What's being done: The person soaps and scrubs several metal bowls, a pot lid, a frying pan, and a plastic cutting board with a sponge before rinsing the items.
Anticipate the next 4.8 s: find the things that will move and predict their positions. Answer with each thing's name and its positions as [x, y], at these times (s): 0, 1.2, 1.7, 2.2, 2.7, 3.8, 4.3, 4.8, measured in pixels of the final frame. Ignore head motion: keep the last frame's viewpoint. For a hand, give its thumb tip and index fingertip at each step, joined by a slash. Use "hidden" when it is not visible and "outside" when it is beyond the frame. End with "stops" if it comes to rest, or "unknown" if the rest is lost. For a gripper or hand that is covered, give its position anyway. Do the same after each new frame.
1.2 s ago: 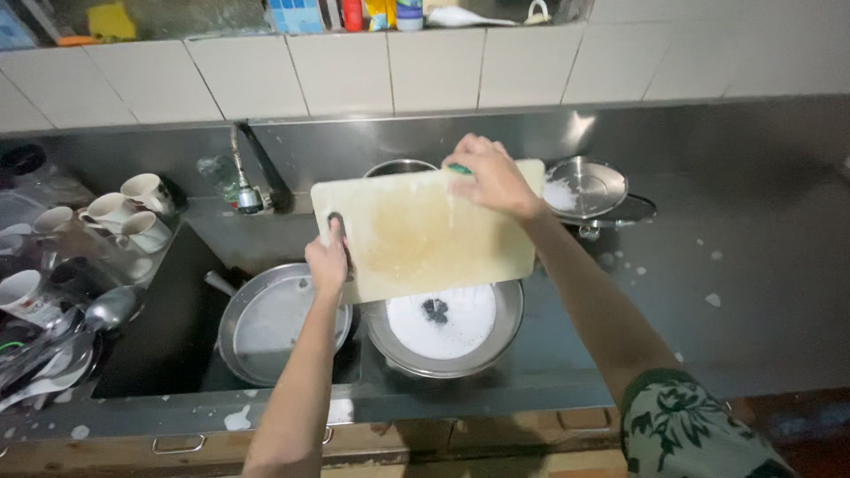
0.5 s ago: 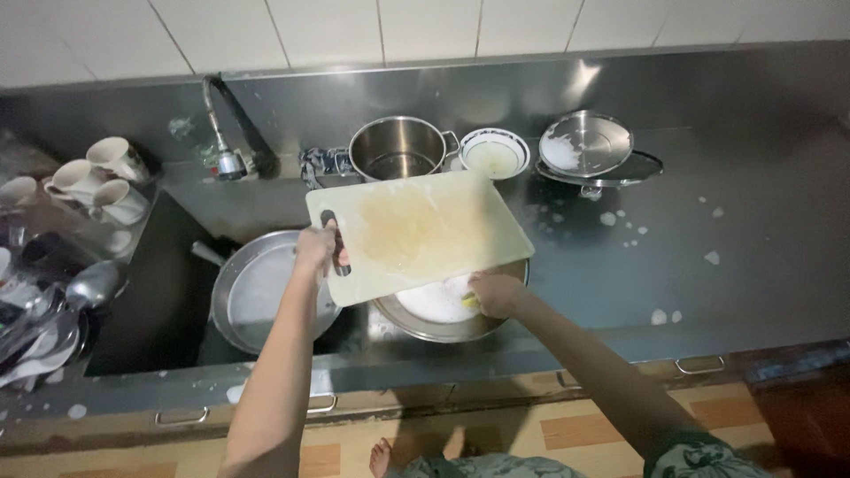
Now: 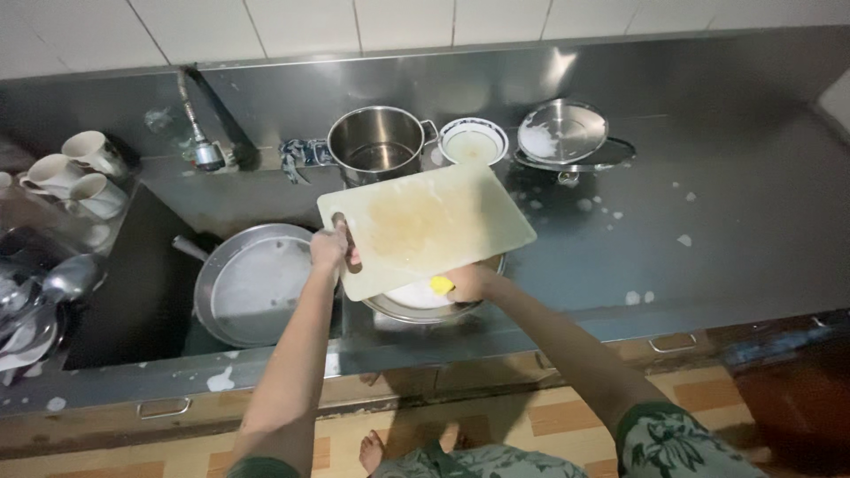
cream plastic cutting board: [424, 228] [416, 233] [420, 235] [428, 238] [424, 238] [413, 239] stops
yellow and green sponge: [442, 284] [401, 257] [368, 247] [336, 220] hidden [415, 255] [429, 249] [431, 218]
left hand: [342, 221]/[345, 240] [353, 238]/[326, 249] [338, 238]/[336, 249] [327, 243]/[337, 253] [400, 234]/[381, 204] [397, 244]/[388, 217] [396, 249]/[380, 221] [399, 250]/[380, 222]
right hand: [451, 297]/[432, 275] [404, 250]/[402, 237] [361, 251]/[354, 239] [331, 220]/[321, 205] [400, 236]/[388, 217] [422, 258]/[409, 246] [426, 264]/[428, 241] [427, 223]/[429, 197]

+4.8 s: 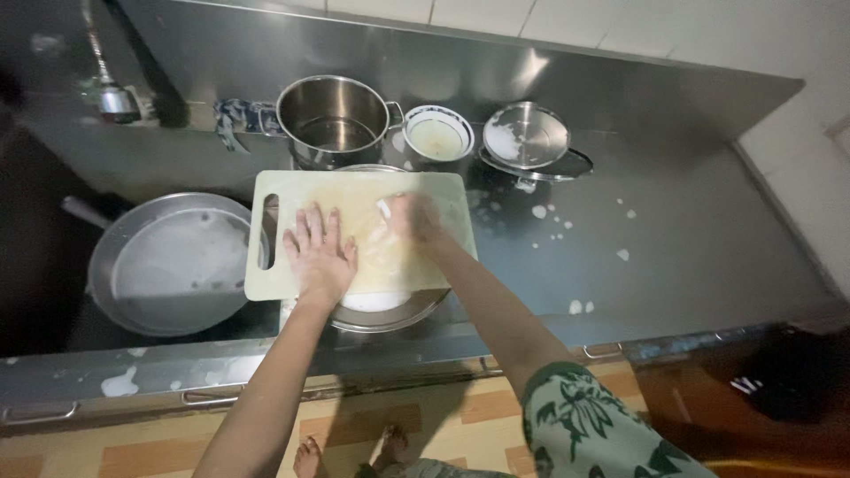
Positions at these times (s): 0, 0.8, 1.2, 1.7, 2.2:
yellow and green sponge: [389, 210] [354, 258] [283, 204] [341, 252] [331, 221]
left hand: [352, 243]/[333, 210] [260, 238]/[274, 256] [268, 246]/[283, 270] [281, 257]/[285, 267] [262, 252]/[273, 268]
right hand: [385, 215]/[389, 186] [331, 255]/[332, 251] [291, 190]/[294, 183] [341, 248]/[340, 245] [329, 241]/[318, 225]

